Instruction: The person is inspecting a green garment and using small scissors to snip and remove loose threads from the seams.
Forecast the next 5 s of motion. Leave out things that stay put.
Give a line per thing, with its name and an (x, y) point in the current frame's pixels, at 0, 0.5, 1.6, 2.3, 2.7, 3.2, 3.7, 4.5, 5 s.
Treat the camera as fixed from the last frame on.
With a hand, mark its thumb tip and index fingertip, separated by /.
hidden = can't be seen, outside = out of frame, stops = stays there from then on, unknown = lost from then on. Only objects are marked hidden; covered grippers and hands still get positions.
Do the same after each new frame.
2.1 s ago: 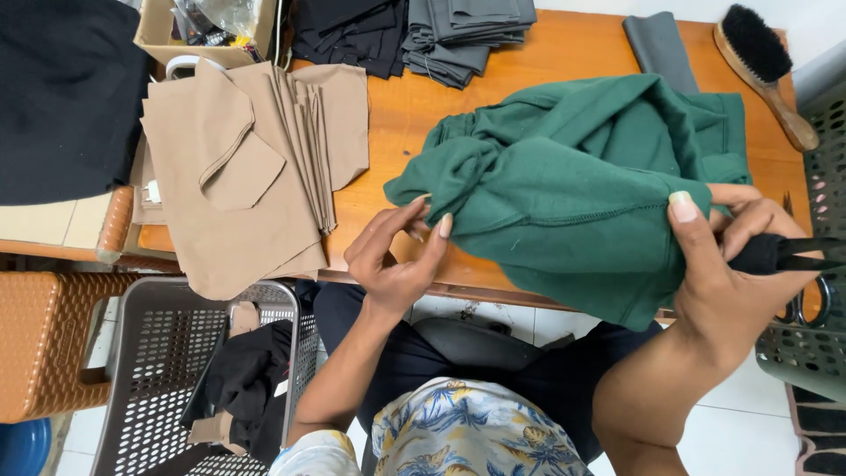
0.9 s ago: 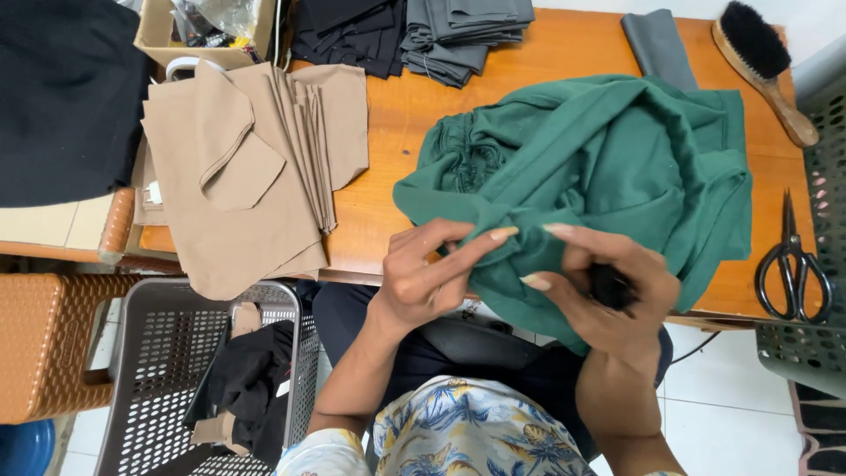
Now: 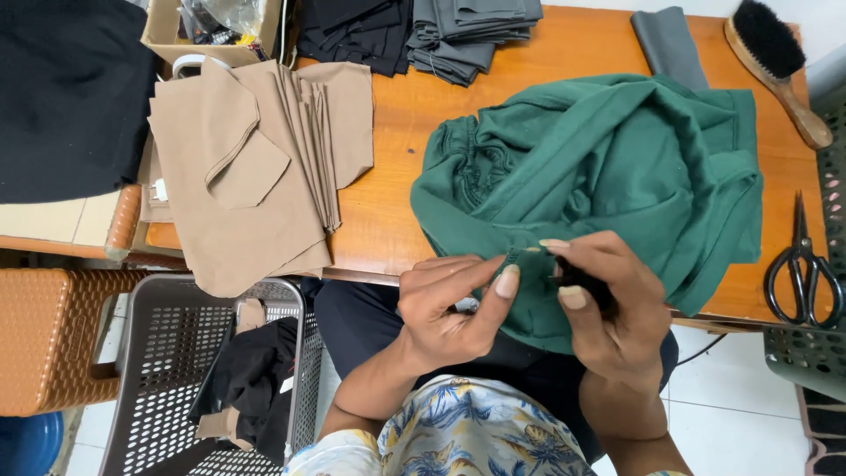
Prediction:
small black thread snips: (584, 282) (560, 269) (583, 272) (613, 314) (604, 324) (626, 307) (596, 303) (590, 309) (602, 309)
left hand: (508, 270)/(518, 264) (516, 277)/(520, 272) (514, 281)/(515, 267) (516, 272)/(512, 269) (509, 283)/(524, 274) (521, 285)/(515, 277) (521, 285)/(514, 280) (523, 293)/(515, 285) (520, 292)/(511, 284)
right hand: (565, 278)/(549, 233) (541, 263)/(537, 249) (566, 270)/(559, 249) (540, 305)/(571, 250) (542, 280)/(558, 265) (579, 265)/(576, 277) (578, 290)/(559, 250) (570, 292)/(557, 266) (581, 291)/(568, 266)

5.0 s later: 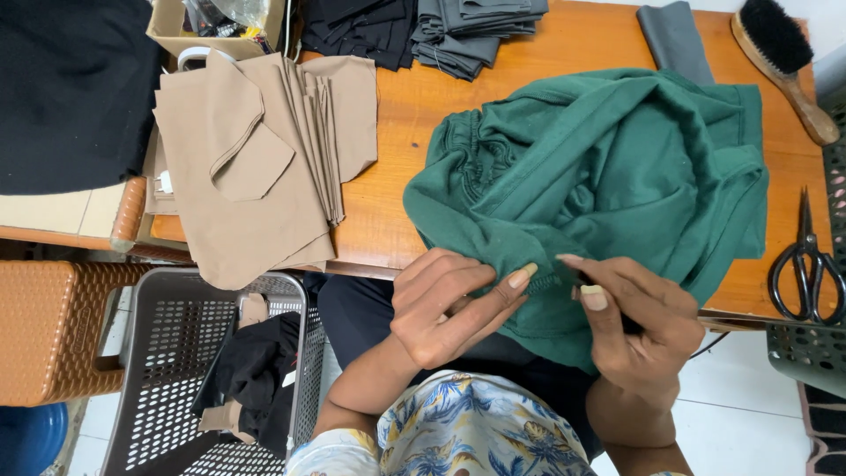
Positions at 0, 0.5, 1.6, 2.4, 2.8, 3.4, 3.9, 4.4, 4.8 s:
green garment: (595, 196) (599, 199) (600, 198) (600, 200) (615, 194) (617, 201) (616, 199) (618, 196) (623, 198)
small black thread snips: (608, 303) (591, 295) (589, 300) (625, 304) (584, 280) (780, 253) (782, 269) (843, 317) (835, 370)
left hand: (526, 285)/(517, 277) (539, 283)/(530, 282) (535, 281)/(531, 276) (509, 230)/(487, 236) (562, 167)/(553, 144) (459, 185)/(454, 156) (532, 217)/(534, 206) (518, 210)/(514, 208) (542, 225)/(547, 215)
right hand: (587, 285)/(574, 260) (584, 303)/(569, 263) (582, 302)/(572, 281) (544, 302)/(579, 282) (545, 245)/(570, 276) (730, 218)/(745, 254) (737, 232)/(743, 265) (832, 269)/(804, 298) (808, 348)/(778, 329)

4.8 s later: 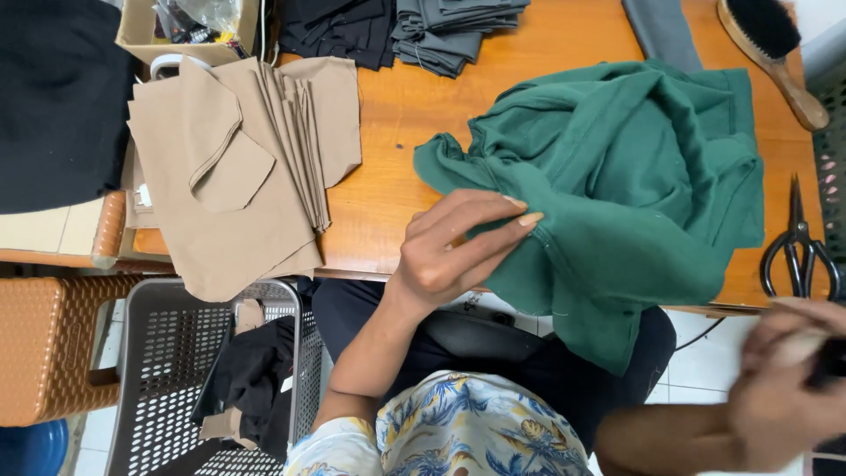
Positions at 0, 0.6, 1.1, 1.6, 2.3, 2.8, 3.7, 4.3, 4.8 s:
small black thread snips: (830, 361) (580, 274) (580, 278) (576, 271) (582, 270) (583, 284) (580, 308) (558, 320) (538, 302)
left hand: (527, 228)/(531, 218) (538, 220)/(529, 238) (534, 230)/(520, 254) (532, 232)/(522, 250) (529, 224)/(519, 243) (532, 221)/(536, 235) (518, 261)/(512, 251) (486, 213)/(485, 250) (496, 251)/(480, 272)
right hand: (802, 340)/(772, 321) (580, 264)/(584, 231) (568, 256)/(567, 235) (565, 252)/(562, 236) (573, 249)/(568, 232) (545, 240)/(568, 217) (530, 273)/(570, 236) (519, 306)/(539, 279) (509, 288)/(515, 252)

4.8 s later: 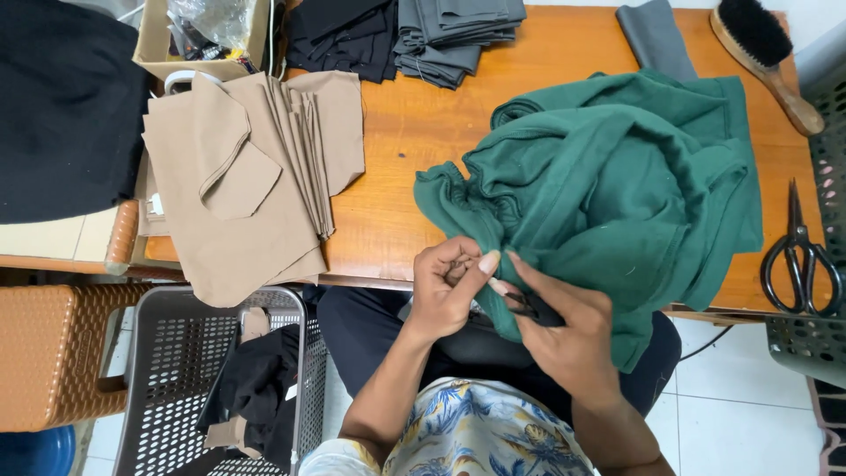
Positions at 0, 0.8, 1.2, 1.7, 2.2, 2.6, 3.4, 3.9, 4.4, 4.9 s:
green garment: (605, 201) (605, 208) (604, 206) (606, 209) (599, 208) (568, 209) (576, 205) (570, 204) (552, 207) (544, 203)
small black thread snips: (534, 307) (549, 334) (539, 293) (607, 296) (642, 300) (534, 315) (537, 265) (633, 293) (639, 398) (505, 272)
left hand: (493, 257)/(478, 278) (468, 310)/(453, 316) (524, 335)/(498, 345) (522, 251)/(499, 198) (492, 209)/(470, 194) (465, 173)/(443, 153) (398, 198)/(380, 180) (388, 200)/(366, 182) (402, 208)/(375, 189) (442, 131)/(397, 104)
right hand: (506, 293)/(511, 258) (490, 328)/(505, 306) (504, 285)/(509, 280) (566, 273)/(571, 268) (590, 268)/(603, 258) (486, 288)/(491, 274) (502, 210)/(503, 202) (573, 252)/(572, 272) (595, 422)/(599, 399) (472, 274)/(484, 249)

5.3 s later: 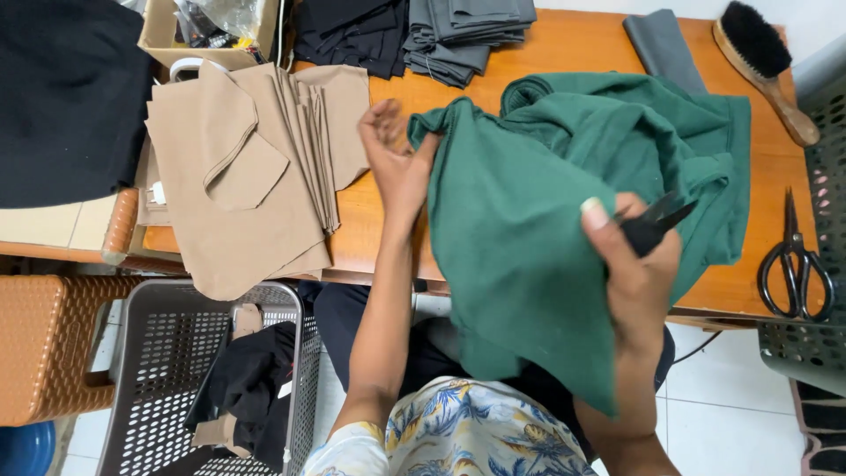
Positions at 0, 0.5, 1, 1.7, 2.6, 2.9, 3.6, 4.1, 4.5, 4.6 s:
green garment: (568, 218) (563, 200) (535, 211) (549, 210) (585, 210) (574, 205) (565, 208) (545, 202) (510, 192) (506, 185)
small black thread snips: (654, 225) (591, 169) (510, 222) (622, 250) (547, 319) (570, 337) (605, 281) (642, 260) (690, 188) (706, 180)
left hand: (437, 132)/(384, 102) (521, 381)/(436, 241) (381, 252)/(404, 216) (352, 245)/(345, 210) (427, 198)/(414, 216) (384, 150)/(416, 166) (382, 133)/(404, 130) (370, 131)/(389, 117) (330, 64)/(348, 51) (319, 40)/(335, 24)
right hand: (597, 211)/(606, 219) (523, 148)/(546, 151) (447, 212)/(463, 180) (564, 224)/(570, 231) (508, 306)/(520, 311) (524, 314)/(543, 335) (558, 278)/(556, 291) (599, 227)/(624, 223) (672, 170)/(689, 160) (694, 156)/(700, 156)

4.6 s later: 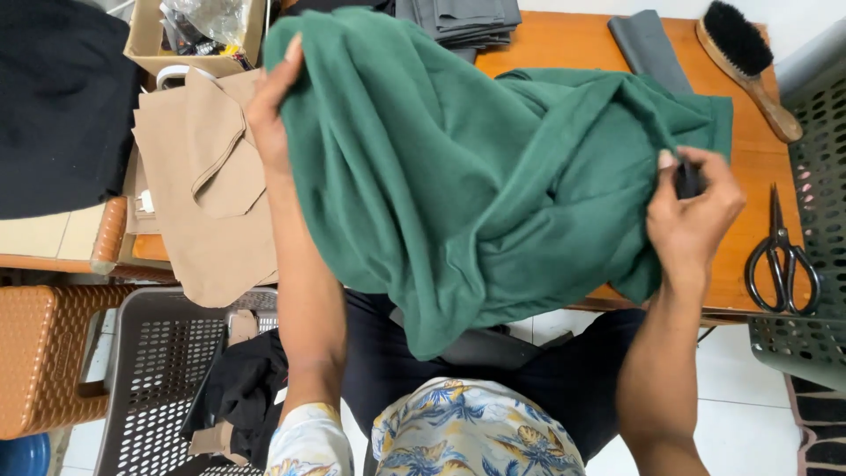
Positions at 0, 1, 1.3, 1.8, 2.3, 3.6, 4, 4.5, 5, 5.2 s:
green garment: (489, 185) (491, 193) (498, 198) (502, 229) (496, 225) (496, 220) (490, 219) (474, 216) (475, 221) (482, 223)
small black thread snips: (687, 177) (627, 207) (561, 361) (677, 204) (620, 186) (686, 261) (566, 300) (627, 255) (602, 245) (615, 254)
left hand: (296, 46)/(313, 29) (420, 63)/(400, 29) (517, 115)/(486, 85) (530, 214)/(490, 207) (479, 165)/(451, 115) (433, 148)/(454, 81) (401, 132)/(421, 87) (383, 125)/(386, 89) (390, 120)/(386, 91) (420, 150)/(413, 94)
right hand: (674, 154)/(681, 154) (596, 203)/(595, 186) (535, 374)/(518, 346) (629, 186)/(638, 176) (597, 171)/(601, 168) (652, 220)/(657, 218) (549, 295)/(548, 278) (598, 240)/(602, 227) (572, 234)/(572, 224) (578, 232)/(577, 229)

